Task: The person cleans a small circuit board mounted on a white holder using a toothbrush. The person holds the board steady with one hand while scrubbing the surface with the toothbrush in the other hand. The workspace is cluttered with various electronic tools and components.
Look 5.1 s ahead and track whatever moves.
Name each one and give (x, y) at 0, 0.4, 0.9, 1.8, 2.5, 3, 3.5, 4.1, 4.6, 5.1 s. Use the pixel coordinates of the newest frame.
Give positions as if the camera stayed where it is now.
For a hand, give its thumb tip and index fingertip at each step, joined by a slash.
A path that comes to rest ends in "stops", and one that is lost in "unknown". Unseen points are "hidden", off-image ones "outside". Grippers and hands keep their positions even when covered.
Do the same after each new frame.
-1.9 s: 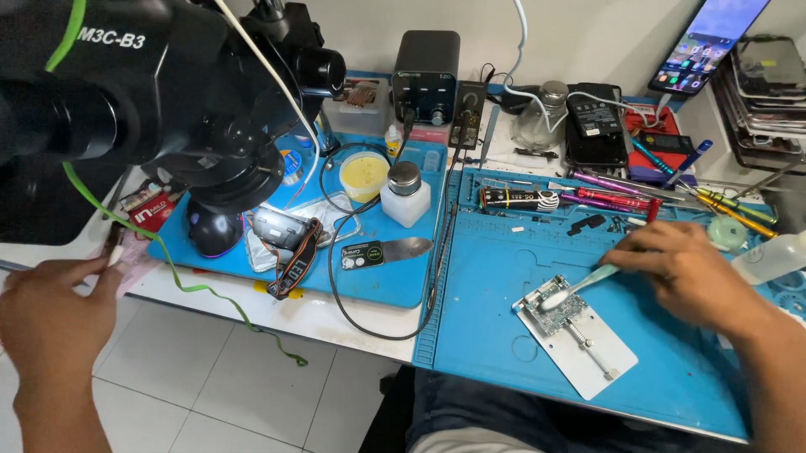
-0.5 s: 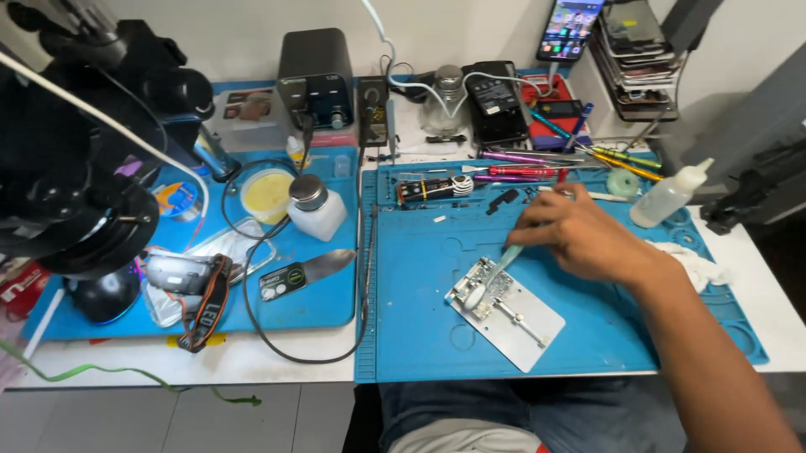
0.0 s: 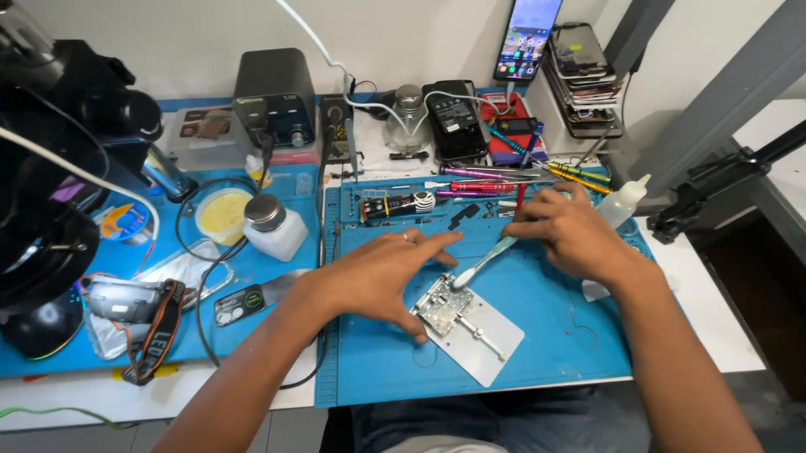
pale green and white toothbrush: (501, 247) (495, 250) (466, 271) (503, 247) (501, 256) (507, 257) (477, 282) (501, 246) (476, 269) (470, 273)
left hand: (426, 339)/(462, 233) (429, 334)/(463, 238) (428, 336)/(463, 244) (432, 341)/(464, 236) (432, 346)/(473, 252) (432, 347)/(474, 247) (431, 345)/(470, 248) (424, 339)/(461, 241) stops
right hand: (536, 230)/(502, 235) (531, 234)/(497, 237) (505, 249)/(464, 255) (544, 235)/(507, 235) (559, 247)/(507, 240) (558, 244)/(508, 240) (529, 265)/(477, 267) (557, 240)/(506, 233) (519, 250)/(480, 253) (511, 250)/(472, 256)

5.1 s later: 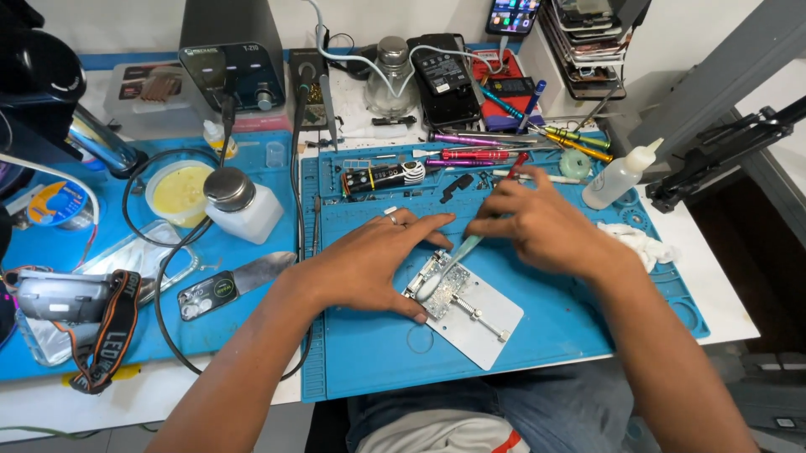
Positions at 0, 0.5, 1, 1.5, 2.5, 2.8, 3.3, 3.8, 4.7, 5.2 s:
pale green and white toothbrush: (463, 249) (491, 224) (482, 231) (458, 255) (487, 242) (500, 228) (478, 254) (479, 258) (502, 228) (482, 249)
left hand: (426, 324)/(452, 216) (421, 323)/(452, 221) (416, 327)/(450, 221) (417, 328)/(456, 222) (428, 333)/(462, 236) stops
right hand: (506, 223)/(465, 231) (534, 208)/(495, 211) (529, 214)/(489, 215) (501, 228)/(455, 236) (541, 232)/(495, 224) (556, 218)/(506, 212) (532, 232)/(486, 233) (530, 231)/(485, 235) (564, 214)/(513, 209) (548, 233)/(487, 230)

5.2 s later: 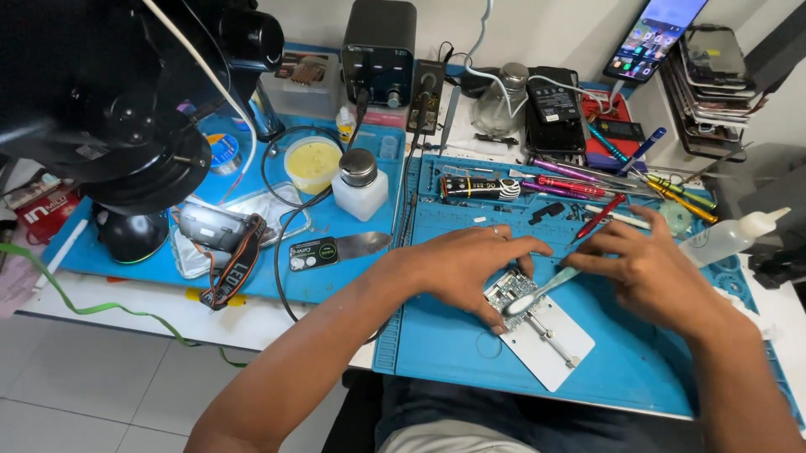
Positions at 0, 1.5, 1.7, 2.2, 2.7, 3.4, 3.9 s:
pale green and white toothbrush: (558, 279) (556, 283) (577, 265) (566, 267) (539, 286) (628, 292) (629, 370)
white holder with circuit board: (538, 327) (537, 328) (537, 329) (537, 327) (537, 326) (533, 305) (543, 316)
left hand: (499, 336)/(552, 255) (499, 337)/(551, 258) (497, 337)/(550, 257) (499, 338)/(557, 254) (494, 336)/(554, 258) (503, 332)/(542, 243) (504, 345)/(532, 284)
right hand: (632, 281)/(569, 262) (613, 278)/(566, 263) (642, 270)/(588, 247) (628, 274)/(577, 250) (597, 271)/(549, 263) (667, 331)/(657, 300) (641, 410)/(662, 373)

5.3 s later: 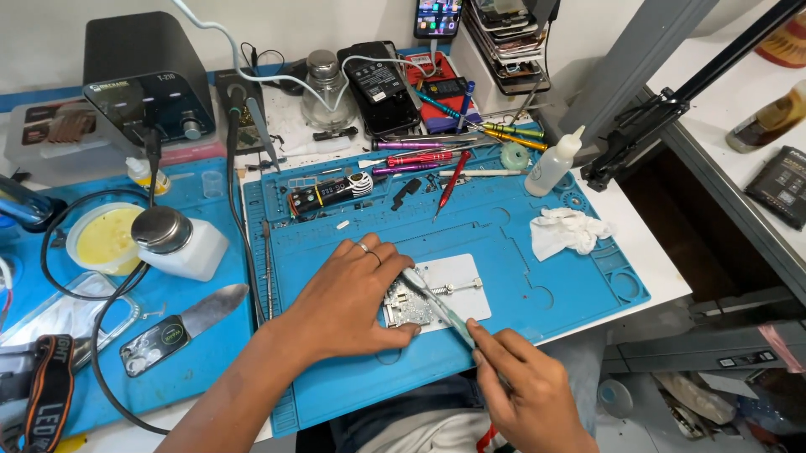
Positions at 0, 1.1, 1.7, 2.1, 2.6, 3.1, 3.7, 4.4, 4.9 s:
pale green and white toothbrush: (457, 325) (437, 339) (459, 360) (470, 367) (467, 385) (466, 389) (457, 356) (446, 361) (446, 355)
left hand: (415, 335)/(412, 265) (416, 341)/(419, 240) (425, 345)/(415, 269) (420, 357)/(423, 265) (413, 375)/(421, 283) (413, 376)/(419, 286) (412, 376)/(417, 287) (411, 374)/(416, 283) (413, 362)/(422, 279)
right hand: (478, 358)/(470, 322) (465, 374)/(452, 336) (485, 389)/(473, 350) (494, 401)/(485, 362) (494, 420)/(487, 380) (493, 418)/(493, 379) (479, 388)/(475, 353) (468, 391)/(461, 358) (467, 386)/(461, 350)

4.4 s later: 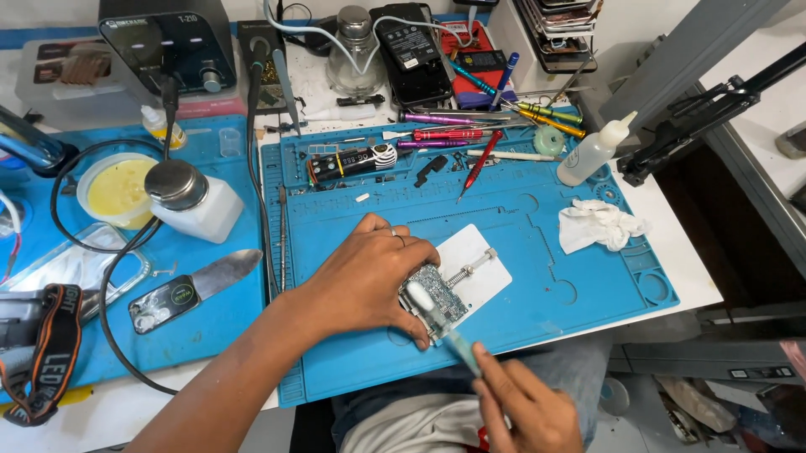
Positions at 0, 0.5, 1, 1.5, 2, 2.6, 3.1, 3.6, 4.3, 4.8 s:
pale green and white toothbrush: (461, 349) (461, 342) (459, 340) (464, 342) (475, 335) (465, 346) (478, 367) (570, 317) (495, 227) (467, 211)
white holder with circuit board: (455, 281) (455, 277) (453, 276) (453, 273) (453, 275) (453, 276) (454, 276) (461, 292) (460, 296) (446, 292)
left hand: (423, 358)/(434, 265) (427, 347)/(442, 262) (425, 347)/(437, 263) (426, 346)/(434, 264) (424, 345)/(435, 263) (435, 349)/(433, 262) (433, 349)/(434, 262) (417, 340)/(449, 263) (428, 331)/(439, 262) (407, 315)/(428, 224)
right hand: (481, 380)/(477, 347) (480, 375)/(478, 339) (476, 374)/(474, 337) (483, 373)/(482, 339) (492, 372)/(495, 333) (486, 380)/(481, 345) (502, 400)/(495, 365) (587, 348)/(590, 309) (516, 207)/(492, 209) (480, 194)/(462, 201)

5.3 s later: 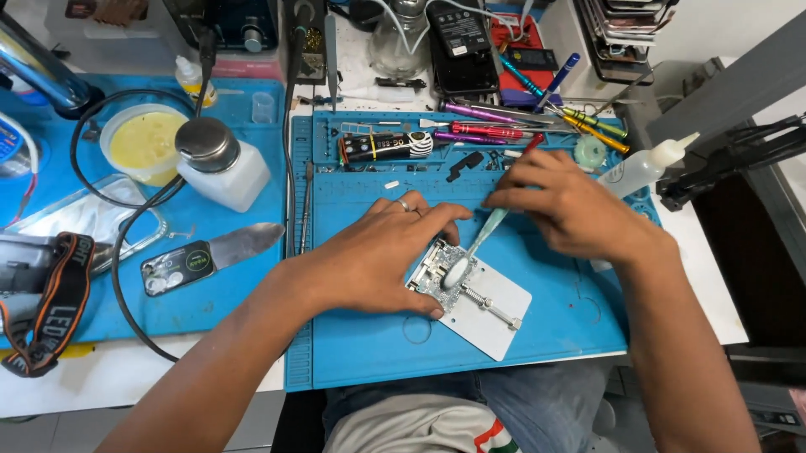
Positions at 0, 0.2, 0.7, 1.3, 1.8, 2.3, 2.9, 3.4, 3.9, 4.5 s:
pale green and white toothbrush: (492, 221) (489, 230) (475, 231) (476, 237) (472, 234) (496, 208) (461, 255) (476, 230) (493, 217) (458, 255)
left hand: (440, 322)/(471, 225) (441, 319)/(471, 219) (441, 317)/(470, 221) (436, 320)/(468, 226) (432, 320)/(458, 252) (434, 321)/(459, 252) (432, 317)/(453, 232) (434, 318)/(456, 245) stops
right hand: (539, 201)/(485, 204) (500, 226)/(482, 209) (476, 199)/(488, 203) (479, 203)/(489, 207) (476, 199)/(484, 202) (505, 173)/(516, 180) (459, 219)/(470, 219) (479, 198)/(487, 198) (500, 180)/(509, 185) (456, 219)/(468, 219)

